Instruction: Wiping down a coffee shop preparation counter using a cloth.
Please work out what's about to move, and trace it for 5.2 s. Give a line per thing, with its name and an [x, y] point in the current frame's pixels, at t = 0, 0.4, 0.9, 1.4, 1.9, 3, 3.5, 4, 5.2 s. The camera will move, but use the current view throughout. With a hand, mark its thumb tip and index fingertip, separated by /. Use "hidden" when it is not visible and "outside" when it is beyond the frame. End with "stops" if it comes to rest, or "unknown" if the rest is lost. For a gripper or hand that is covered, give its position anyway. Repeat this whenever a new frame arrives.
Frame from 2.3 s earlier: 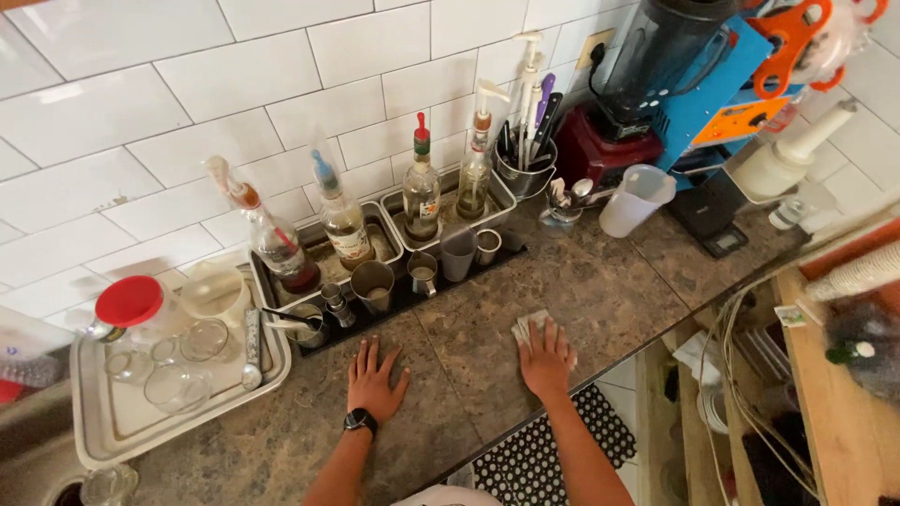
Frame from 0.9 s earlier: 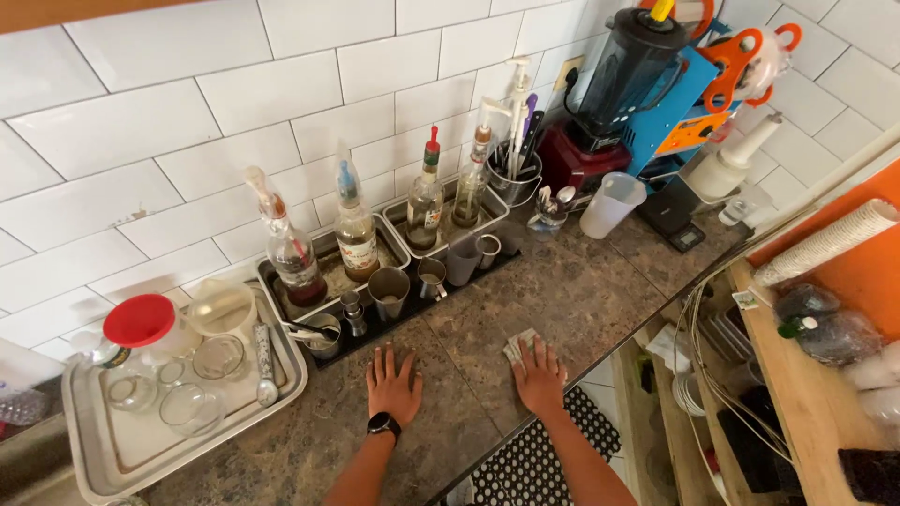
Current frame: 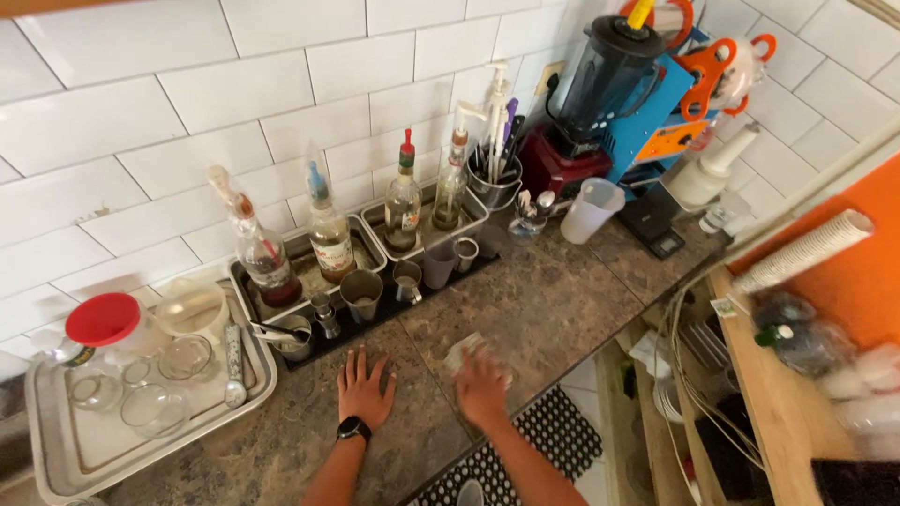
small grey-white wiping cloth: [474, 361] [504, 359] [476, 396] [487, 355] [537, 332] [483, 378] [481, 346] [540, 335] [538, 353]
right hand: [457, 375]/[467, 346] [492, 371]/[492, 346] [475, 418]/[461, 394] [478, 372]/[471, 345] [519, 337]/[531, 314] [486, 398]/[467, 371] [471, 358]/[466, 333] [525, 340]/[534, 318] [527, 363]/[531, 338]

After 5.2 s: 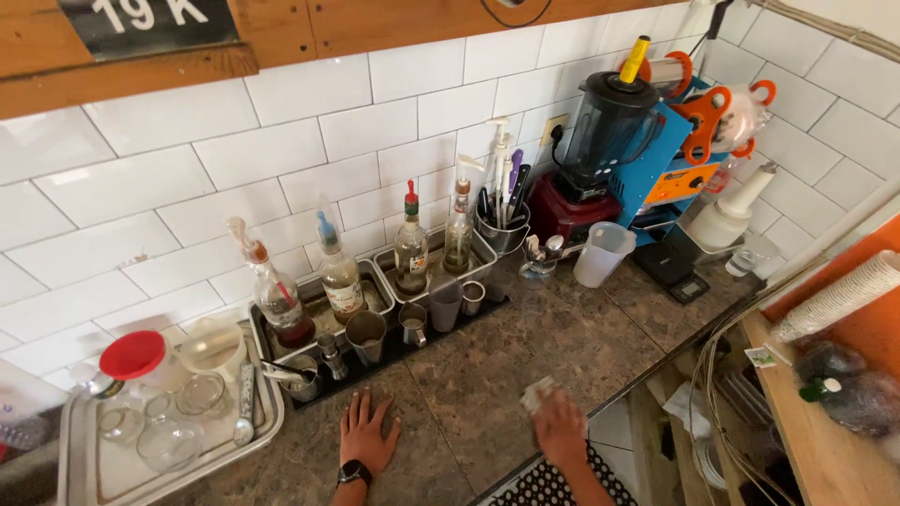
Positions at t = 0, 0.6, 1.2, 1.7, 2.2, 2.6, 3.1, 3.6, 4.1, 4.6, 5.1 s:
small grey-white wiping cloth: [547, 402] [463, 451] [445, 464] [550, 351] [552, 365] [502, 360] [566, 341] [534, 349] [500, 357] [563, 339] [497, 381]
left hand: [399, 421]/[389, 396] [398, 420]/[388, 394] [400, 423]/[390, 397] [434, 399]/[415, 381] [460, 394]/[447, 370] [459, 394]/[448, 371] [459, 395]/[447, 371] [460, 386]/[449, 366] stops
right hand: [535, 412]/[541, 386] [458, 476]/[447, 446] [440, 482]/[430, 456] [530, 364]/[540, 338] [544, 374]/[543, 359] [494, 378]/[494, 355] [545, 353]/[554, 332] unknown

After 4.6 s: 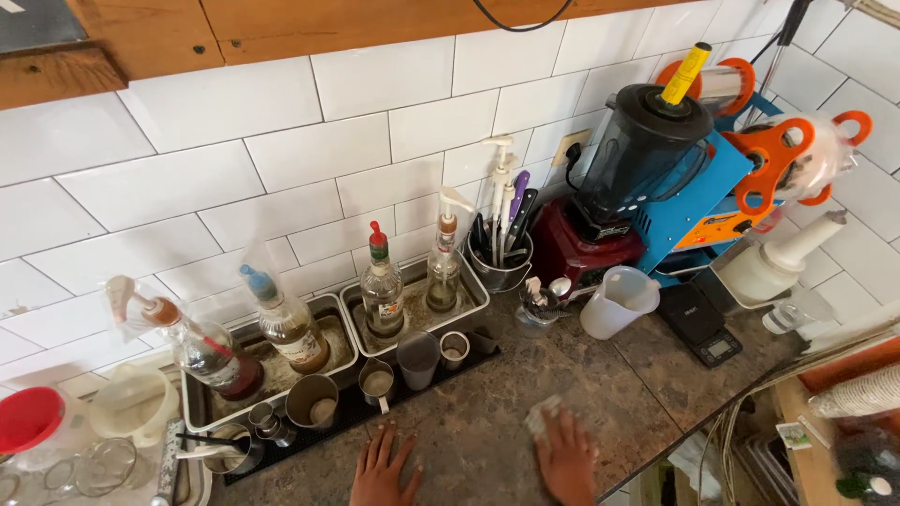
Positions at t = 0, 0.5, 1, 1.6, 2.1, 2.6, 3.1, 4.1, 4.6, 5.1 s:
small grey-white wiping cloth: [555, 424] [470, 466] [566, 418] [567, 412] [474, 476] [540, 416] [562, 432] [430, 505] [360, 485] outside
left hand: [423, 469]/[414, 440] [423, 470]/[415, 439] [423, 469]/[415, 439] [422, 470]/[413, 438] [426, 469]/[416, 437] [424, 470]/[414, 439] [421, 470]/[413, 440] outside/[455, 476] [398, 489]/[382, 451] outside
right hand: [533, 439]/[543, 408] [470, 492]/[460, 455] [543, 428]/[558, 399] [546, 425]/[553, 397] [463, 488]/[461, 467] [525, 431]/[534, 399] [542, 449]/[548, 415] [509, 489]/[532, 455] stops

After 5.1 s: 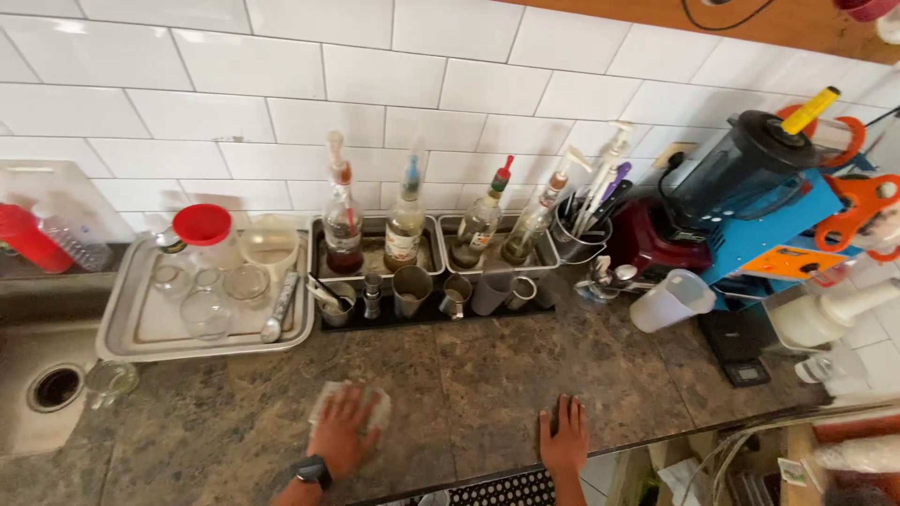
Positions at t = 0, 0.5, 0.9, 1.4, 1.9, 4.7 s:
small grey-white wiping cloth: [350, 409] [398, 429] [250, 412] [342, 423] [412, 431] [464, 423]
left hand: [382, 427]/[379, 390] [420, 455]/[425, 415] [294, 408]/[274, 380] [372, 448]/[371, 409] [433, 457]/[430, 418] outside/[258, 440]
right hand: [539, 411]/[563, 393] [539, 416]/[563, 398] [540, 410]/[563, 394] [543, 417]/[567, 398] [544, 416]/[567, 396] [454, 439]/[457, 409]

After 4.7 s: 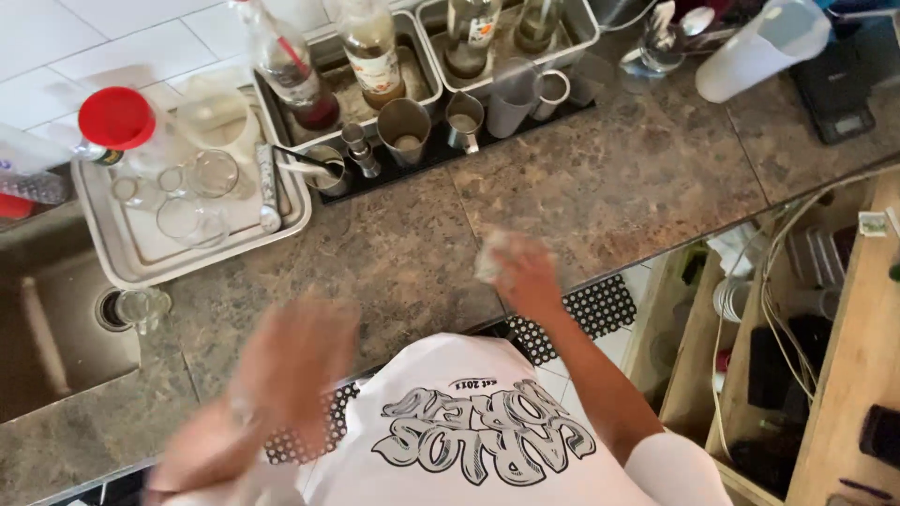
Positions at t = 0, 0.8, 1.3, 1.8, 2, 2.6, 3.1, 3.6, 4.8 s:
small grey-white wiping cloth: [503, 259] [482, 267] [485, 271] [587, 242] [525, 241] [558, 231] [418, 298] [431, 249] [529, 230]
left hand: [341, 383]/[292, 333] [377, 269]/[360, 238] [377, 269]/[360, 241] [379, 269]/[358, 239] [380, 270]/[359, 240] [379, 269]/[356, 237] [373, 269]/[354, 239] [371, 271]/[353, 241] [376, 278]/[357, 245]
right hand: [496, 276]/[493, 247] [473, 287]/[470, 256] [475, 292]/[475, 256] [561, 253]/[578, 224] [509, 255]/[520, 223] [530, 233]/[556, 210] [398, 311]/[404, 291] [419, 270]/[423, 232] [508, 239]/[525, 213]

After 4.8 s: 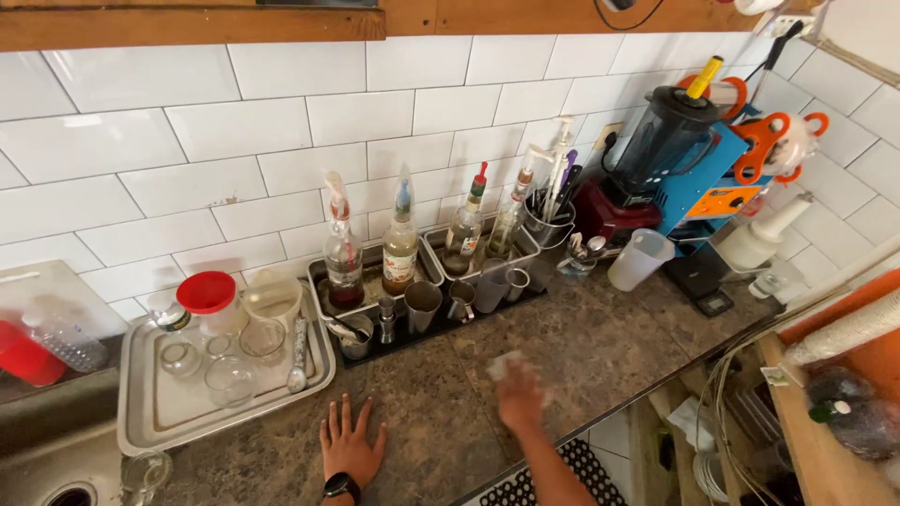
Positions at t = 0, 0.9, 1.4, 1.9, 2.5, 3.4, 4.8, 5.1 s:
small grey-white wiping cloth: [512, 372] [436, 399] [509, 386] [469, 410] [411, 445] [469, 447] [485, 426] [546, 375]
left hand: [386, 429]/[367, 400] [378, 427]/[358, 404] [375, 425]/[356, 398] [378, 427]/[361, 399] [372, 430]/[354, 402] [380, 427]/[360, 403] [396, 411]/[370, 390] [415, 410]/[388, 382]
right hand: [497, 381]/[506, 360] [432, 417]/[443, 387] [490, 393]/[502, 370] unknown

